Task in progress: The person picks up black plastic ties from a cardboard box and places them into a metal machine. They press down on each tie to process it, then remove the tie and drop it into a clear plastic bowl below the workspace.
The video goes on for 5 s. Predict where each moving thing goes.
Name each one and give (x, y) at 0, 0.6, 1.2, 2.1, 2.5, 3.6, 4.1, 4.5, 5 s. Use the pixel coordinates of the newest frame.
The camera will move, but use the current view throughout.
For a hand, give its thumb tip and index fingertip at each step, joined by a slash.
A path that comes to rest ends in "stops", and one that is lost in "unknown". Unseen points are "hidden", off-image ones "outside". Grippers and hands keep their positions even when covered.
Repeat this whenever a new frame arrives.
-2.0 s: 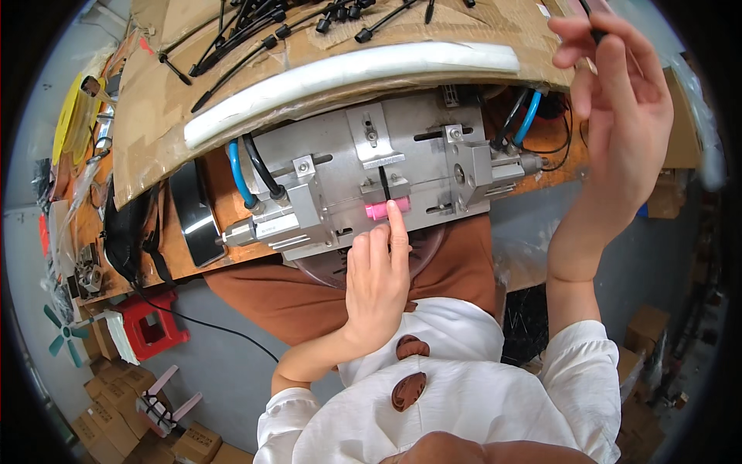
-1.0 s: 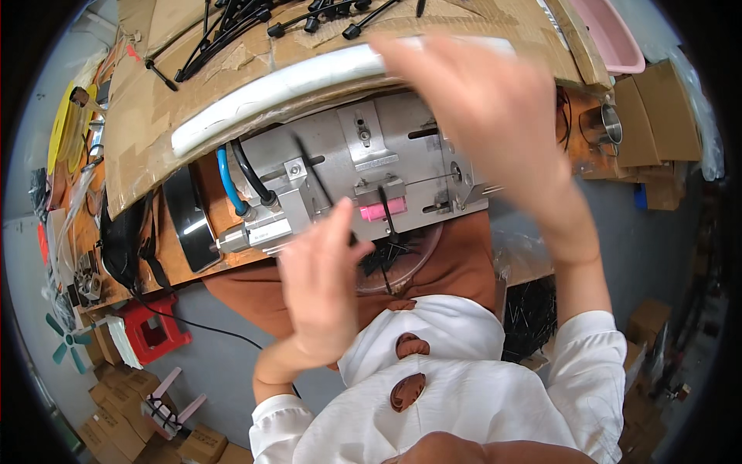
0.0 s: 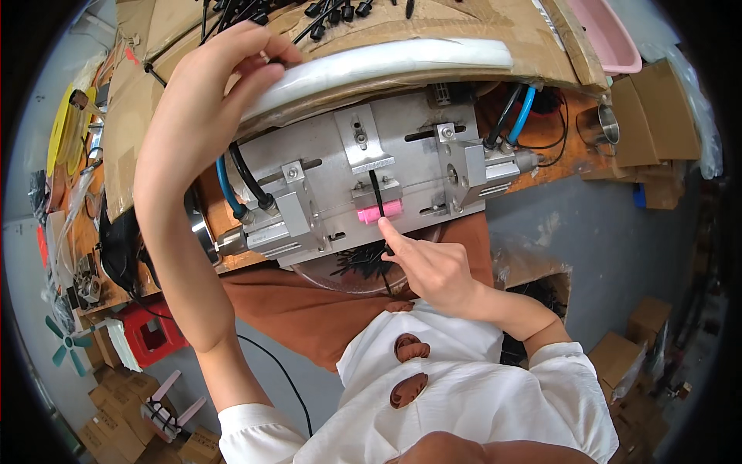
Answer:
black plastic tie: (299, 37) (382, 199) (382, 204) hidden hidden hidden hidden hidden hidden
black plastic tie: hidden hidden hidden (379, 198) (377, 181) hidden hidden hidden hidden
black plastic tie: hidden hidden hidden (303, 28) (303, 28) (303, 28) (303, 28) (312, 41) (378, 195)
black plastic tie: hidden hidden hidden hidden hidden hidden (468, 16) (471, 19) (563, 29)
left hand: (272, 71)/(290, 54) (384, 258)/(385, 205) (341, 13)/outside (393, 263)/(387, 209) (379, 239)/(378, 182) (385, 258)/(386, 210) (362, 214)/(380, 157) (291, 108)/(299, 78) (385, 256)/(385, 210)
right hand: (394, 256)/(385, 218) (456, 232)/(466, 185) (411, 10)/outside outside (460, 220)/(477, 167) outside (492, 37)/(487, 27) (484, 18)/(470, 7) (597, 66)/(567, 36)

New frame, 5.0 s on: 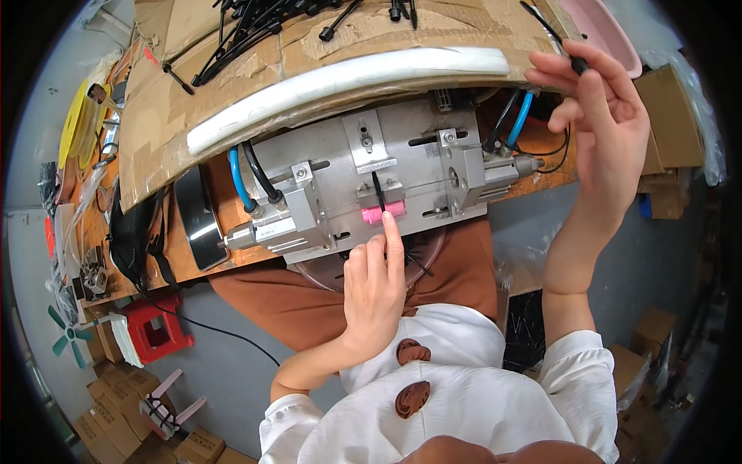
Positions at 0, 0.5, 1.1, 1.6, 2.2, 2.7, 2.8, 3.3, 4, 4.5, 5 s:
black plastic tie: (380, 200) (394, 217) hidden hidden hidden hidden hidden hidden hidden hidden hidden
black plastic tie: (551, 32) (415, 208) (389, 227) hidden hidden hidden hidden hidden hidden hidden hidden
black plastic tie: (342, 17) (342, 17) (347, 144) (387, 199) hidden hidden hidden hidden hidden hidden hidden
black plastic tie: hidden hidden hidden outside (383, 206) (382, 206) (382, 206) hidden hidden hidden hidden
black plastic tie: hidden hidden hidden hidden (261, 40) (310, 63) (274, 45) (362, 198) hidden hidden hidden
black plastic tie: hidden hidden hidden hidden hidden hidden hidden hidden (467, 176) (383, 207) hidden
black plastic tie: hidden hidden hidden hidden hidden hidden hidden (304, 35) (304, 35) (307, 47) (379, 202)
left hand: (387, 259)/(387, 214) (366, 149)/(369, 93) (346, 234)/(352, 167) (398, 253)/(392, 209) (252, 49)/(256, 33) (313, 66)/(300, 54) (266, 45)/(274, 40) (360, 272)/(364, 220) (358, 229)/(363, 170) (263, 73)/(270, 51) (383, 264)/(383, 214)
right hand: (584, 67)/(556, 40) (416, 262)/(413, 220) (409, 75)/(413, 47) (482, 0)/outside (399, 260)/(387, 219) outside outside outside (454, 223)/(456, 165) (386, 266)/(386, 216) (451, 237)/(460, 195)

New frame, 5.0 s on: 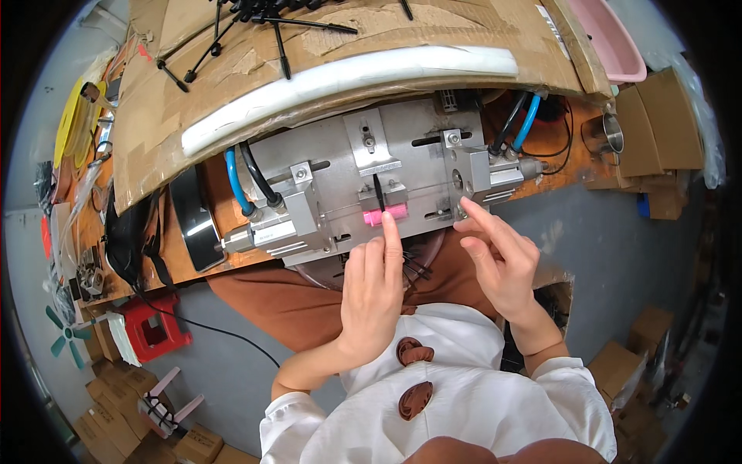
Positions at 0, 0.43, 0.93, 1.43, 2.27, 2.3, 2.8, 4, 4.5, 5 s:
black plastic tie: (381, 203) (389, 225) hidden hidden hidden hidden hidden hidden hidden hidden
black plastic tie: (279, 46) (279, 46) (325, 53) (279, 60) (389, 216) (389, 216) hidden hidden hidden hidden
black plastic tie: hidden hidden hidden hidden (453, 225) (442, 195) (387, 211) hidden hidden hidden
black plastic tie: (313, 24) (313, 24) (313, 24) (313, 24) (313, 24) (313, 24) (333, 57) hidden hidden hidden
black plastic tie: hidden hidden hidden (252, 66) (252, 66) (252, 66) (252, 66) (259, 54) (384, 202) (387, 211)
black plastic tie: hidden hidden hidden (404, 30) (404, 30) (404, 30) (404, 30) (384, 206) hidden hidden
black plastic tie: hidden hidden hidden (497, 19) (497, 19) (497, 19) (497, 19) (497, 19) (511, 15) (475, 202)
left hand: (385, 265)/(386, 215) (347, 207)/(369, 145) (260, 53)/(288, 30) (246, 151)/(261, 101) (356, 230)/(376, 174) (333, 185)/(354, 130) (281, 101)/(310, 66) (231, 99)/(241, 85) (392, 266)/(392, 216) (303, 178)/(309, 119)
right hand: (455, 239)/(465, 197) (493, 157)/(493, 128) (430, 9)/(444, 1) outside (449, 255)/(456, 217) (438, 258)/(445, 222) (397, 259)/(394, 225) (400, 259)/(391, 223) (530, 18)/(527, 1) (494, 200)/(497, 167)

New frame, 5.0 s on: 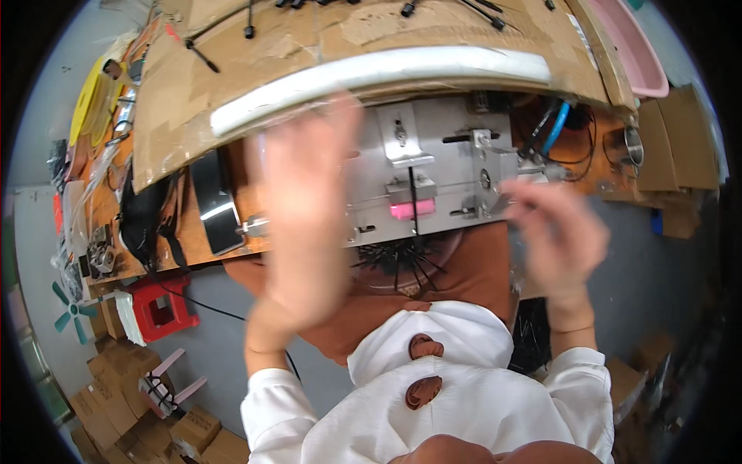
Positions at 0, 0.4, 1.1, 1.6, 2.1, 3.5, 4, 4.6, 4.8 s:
black plastic tie: (510, 200) (413, 199) hidden hidden hidden hidden hidden hidden hidden
black plastic tie: (250, 16) (222, 1) (408, 194) (413, 204) (413, 204) hidden hidden hidden hidden
black plastic tie: (412, 6) (412, 6) (412, 6) outside (321, 45) (404, 191) hidden hidden hidden
black plastic tie: hidden hidden hidden hidden outside (567, 86) (408, 194) (417, 201) hidden
black plastic tie: hidden hidden hidden hidden (387, 11) (387, 11) (413, 19) (346, 162) (407, 188)
black plastic tie: (478, 10) (478, 10) (478, 10) (478, 10) (478, 10) (478, 10) (478, 10) (462, 1) (473, 67)
left hand: (327, 163)/(338, 102) (229, 48)/(227, 17) (404, 260)/(411, 202) (387, 12)/(403, 2) (266, 100)/(292, 68) (402, 253)/(412, 199) (416, 15)/(397, 9) (374, 229)/(372, 182) (411, 253)/(413, 205)
right hand: (522, 200)/(529, 166) (427, 252)/(417, 212) (503, 226)/(517, 179) outside outside (534, 192)/(557, 153) (416, 253)/(411, 211) outside outside

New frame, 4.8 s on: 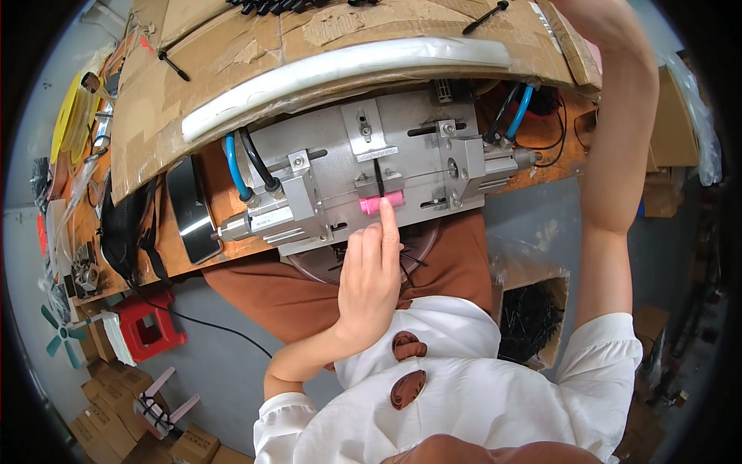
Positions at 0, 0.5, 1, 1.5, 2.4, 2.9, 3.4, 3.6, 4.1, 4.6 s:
black plastic tie: (434, 67) (442, 227) (384, 197) (387, 201) hidden hidden hidden hidden hidden hidden
black plastic tie: (174, 65) (174, 65) (204, 56) (260, 54) (382, 190) hidden hidden hidden hidden hidden
black plastic tie: (485, 17) (485, 17) (485, 17) (489, 14) (452, 188) (381, 194) hidden hidden hidden hidden
bunch of black plastic ties: (284, 5) (284, 5) (284, 5) (284, 5) (284, 5) (284, 5) outside outside outside outside
black plastic tie: hidden hidden hidden hidden hidden hidden hidden hidden outside (244, 84)
left hand: (388, 251)/(386, 203) (352, 232)/(360, 176) (192, 49)/(196, 38) (216, 100)/(225, 73) (388, 252)/(386, 203) (354, 274)/(344, 224) outside (291, 9)/outside outside (265, 133)/(262, 118)
right hand: outside (434, 242)/(440, 200) (387, 251)/(383, 208) (516, 14)/outside (442, 235)/(450, 190) (394, 255)/(385, 210) outside outside unknown

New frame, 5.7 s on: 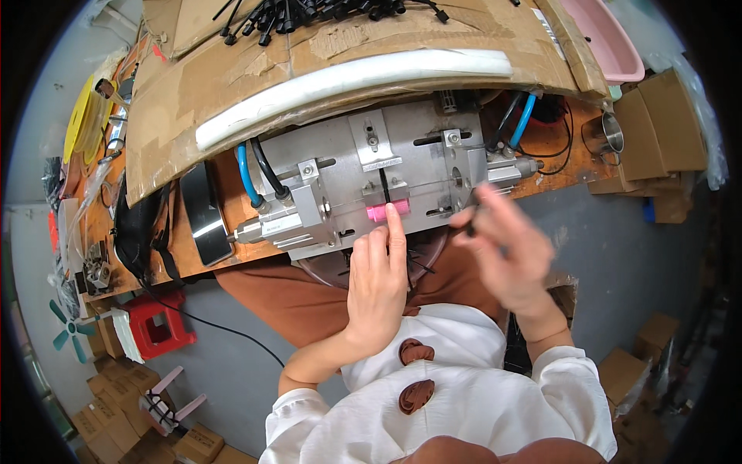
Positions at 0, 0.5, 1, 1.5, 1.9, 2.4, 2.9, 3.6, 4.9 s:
black plastic tie: (473, 209) (393, 201) hidden hidden hidden hidden hidden hidden hidden
black plastic tie: hidden hidden hidden outside (386, 190) hidden hidden hidden hidden
black plastic tie: hidden hidden hidden hidden (512, 33) (463, 206) (390, 201) (397, 202) hidden
black plastic tie: hidden hidden hidden hidden hidden hidden (257, 14) outside hidden
black plastic tie: hidden hidden hidden (474, 15) (474, 15) (474, 15) (474, 15) (483, 8) (388, 203)
left hand: (385, 261)/(388, 207) (367, 274)/(357, 222) (284, 31)/(294, 6) outside (403, 250)/(390, 203) (373, 222)/(380, 168) (242, 20)/(244, 6) (171, 16)/outside (283, 79)/(294, 63)
right hand: (466, 229)/(477, 184) (403, 254)/(392, 209) outside outside (543, 82)/(523, 56) (456, 228)/(465, 178) (396, 255)/(389, 211) (475, 41)/(479, 33) (402, 252)/(391, 217)

